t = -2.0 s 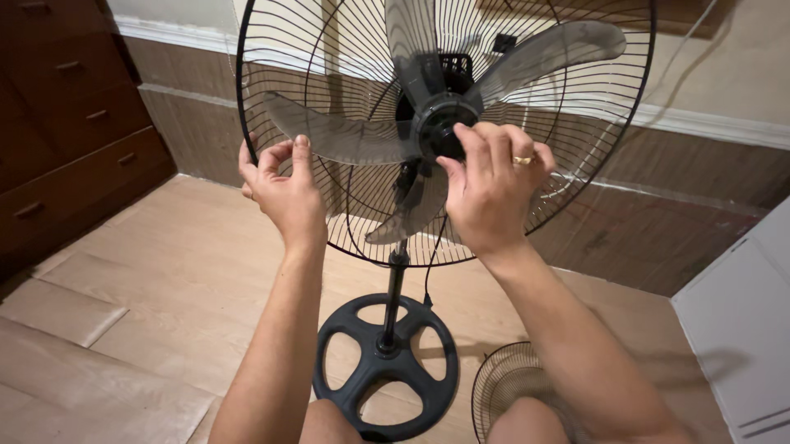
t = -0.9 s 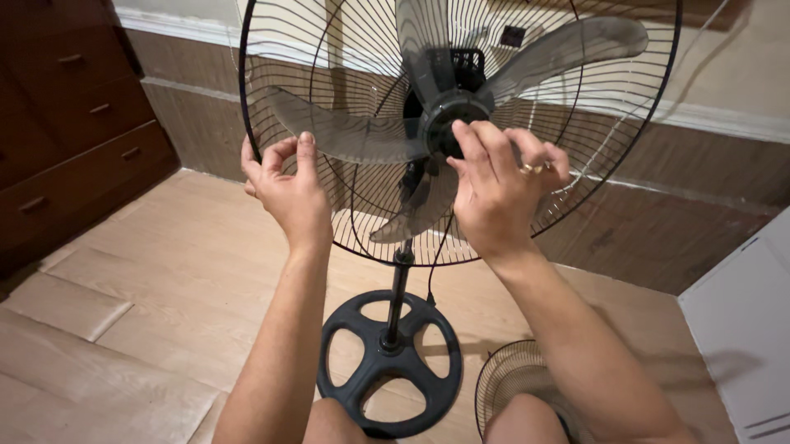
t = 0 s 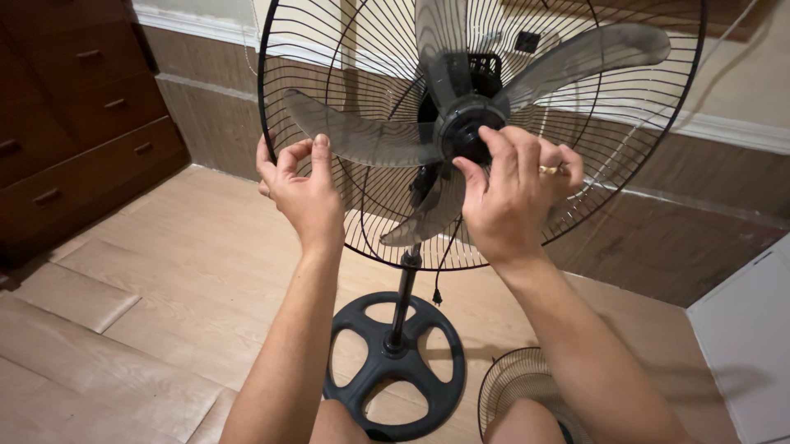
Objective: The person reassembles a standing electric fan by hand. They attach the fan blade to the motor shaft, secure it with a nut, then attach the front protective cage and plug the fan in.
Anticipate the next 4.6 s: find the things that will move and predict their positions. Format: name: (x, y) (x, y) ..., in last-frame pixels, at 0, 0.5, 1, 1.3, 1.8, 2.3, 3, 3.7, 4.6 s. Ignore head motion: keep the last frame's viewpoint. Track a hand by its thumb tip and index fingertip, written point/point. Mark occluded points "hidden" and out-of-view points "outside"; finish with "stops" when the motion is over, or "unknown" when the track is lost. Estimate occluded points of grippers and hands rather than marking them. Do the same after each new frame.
right hand: (452, 162)/(484, 132) (456, 163)/(483, 129) (450, 162)/(486, 133) (444, 171)/(496, 128) (443, 175)/(506, 131) (446, 169)/(498, 132) (451, 164)/(486, 131) (437, 175)/(503, 130) (452, 166)/(486, 134)

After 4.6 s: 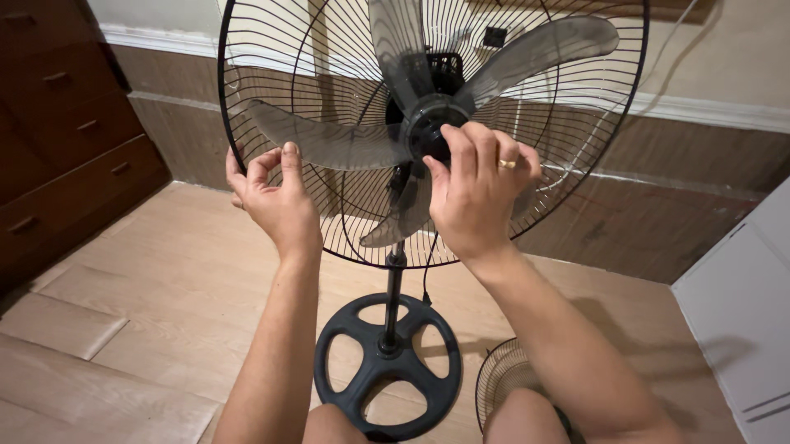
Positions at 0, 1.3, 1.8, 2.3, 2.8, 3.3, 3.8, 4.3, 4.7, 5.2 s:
right hand: (421, 161)/(449, 126) (416, 159)/(448, 127) (417, 159)/(445, 130) (418, 159)/(443, 128) (415, 160)/(447, 129) (415, 161)/(443, 129) (409, 158)/(448, 126) (411, 161)/(435, 126) (405, 167)/(455, 122) (407, 172)/(455, 124)

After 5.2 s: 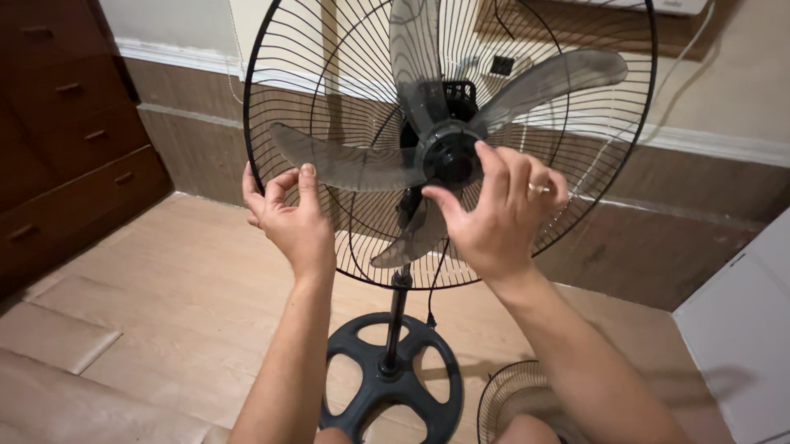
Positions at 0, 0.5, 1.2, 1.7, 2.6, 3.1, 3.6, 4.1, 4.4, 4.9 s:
right hand: (424, 192)/(475, 149) (425, 192)/(477, 145) (439, 183)/(460, 152) (449, 189)/(443, 159) (424, 185)/(472, 148) (435, 175)/(449, 160) (426, 181)/(460, 154) (440, 172)/(450, 164) (443, 179)/(446, 170) (440, 182)/(448, 177)

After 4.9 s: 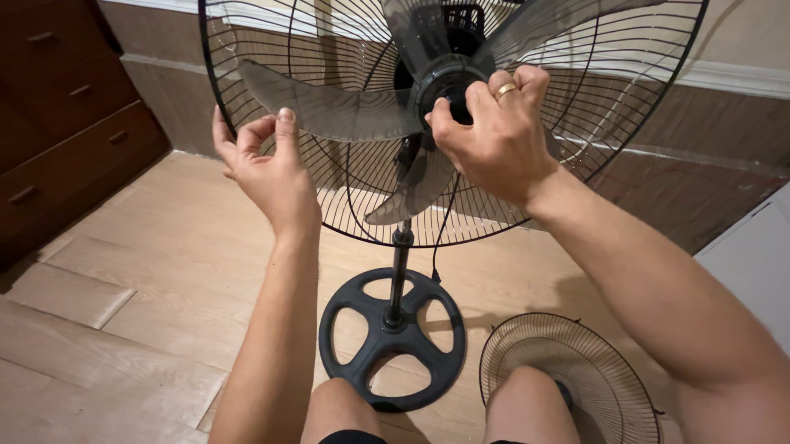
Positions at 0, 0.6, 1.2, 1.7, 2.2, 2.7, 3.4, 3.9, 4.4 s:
black blade nut cap: (453, 102) hidden hidden hidden (455, 122) stops
round wire front fan cage: (562, 392) (562, 392) (562, 386) (598, 377) (686, 306) (712, 271) outside outside hidden
left hand: (285, 111)/(287, 128) (416, 264)/(390, 237) (469, 401)/(498, 392) (527, 410)/(549, 387) (663, 390)/(663, 383) (532, 215)/(545, 235) (207, 124)/(237, 133) outside outside
right hand: (433, 120)/(441, 113) (569, 244)/(606, 220) outside outside (706, 351)/(743, 371) outside/(787, 346) outside/(758, 32) outside outside/(762, 84)

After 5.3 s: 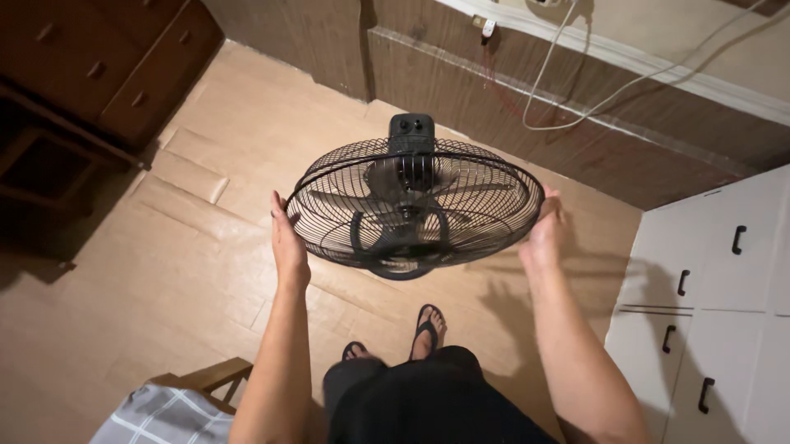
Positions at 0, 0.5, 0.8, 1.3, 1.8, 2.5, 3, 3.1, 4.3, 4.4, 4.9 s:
round wire front fan cage: (413, 222) (408, 226) (407, 229) (406, 247) (404, 233) (406, 235) (405, 235) (403, 237) (387, 225) (384, 223) (398, 209)
black standing fan: (411, 183) (411, 183) (411, 183) (411, 183) (411, 183) (411, 183) (411, 183) (411, 183) (395, 187) (393, 187) (404, 180)
left hand: (276, 209)/(273, 193) (277, 203)/(278, 186) (275, 203)/(280, 188) (274, 217)/(281, 204) (274, 197)/(282, 188) (273, 207)/(285, 212) (271, 210)/(275, 203) (272, 210)/(277, 202) (371, 248)/(372, 178) (378, 239)/(401, 167) (387, 224)/(411, 165)
right hand: (559, 192)/(539, 180) (542, 208)/(529, 201) (552, 218)/(535, 210) (558, 246)/(540, 237) (557, 230)/(541, 224) (553, 229)/(535, 226) (558, 228)/(542, 219) (554, 228)/(536, 222) (504, 238)/(516, 220) (499, 235)/(511, 218) (496, 229)/(508, 212)

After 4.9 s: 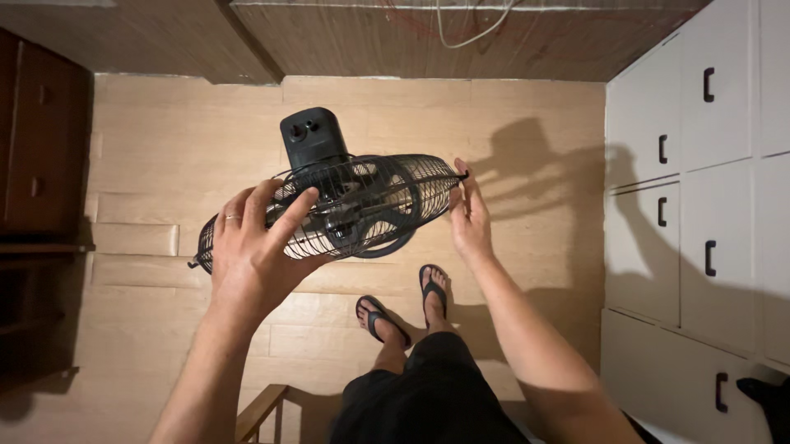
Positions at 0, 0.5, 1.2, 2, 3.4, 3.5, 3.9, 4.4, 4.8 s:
round wire front fan cage: (337, 227) (331, 230) (330, 250) (334, 243) (370, 257) (364, 261) (370, 260) (387, 252) (387, 255)
black standing fan: (328, 192) (322, 196) (323, 204) (330, 202) (290, 254) (278, 259) (280, 255) (305, 236) (314, 233)
left hand: (327, 258)/(316, 192) (321, 259)/(310, 197) (311, 295)/(267, 223) (358, 267)/(378, 202) (275, 284)/(263, 260) (263, 288)/(263, 263) (251, 288)/(266, 260) (267, 275)/(279, 250) (265, 273)/(278, 249)
right hand: (454, 190)/(461, 163) (457, 193)/(452, 172) (463, 212)/(446, 179) (455, 209)/(436, 187) (507, 183)/(480, 168) (499, 196)/(475, 172) (525, 191)/(498, 165) (542, 175)/(489, 165) (537, 181)/(485, 173)

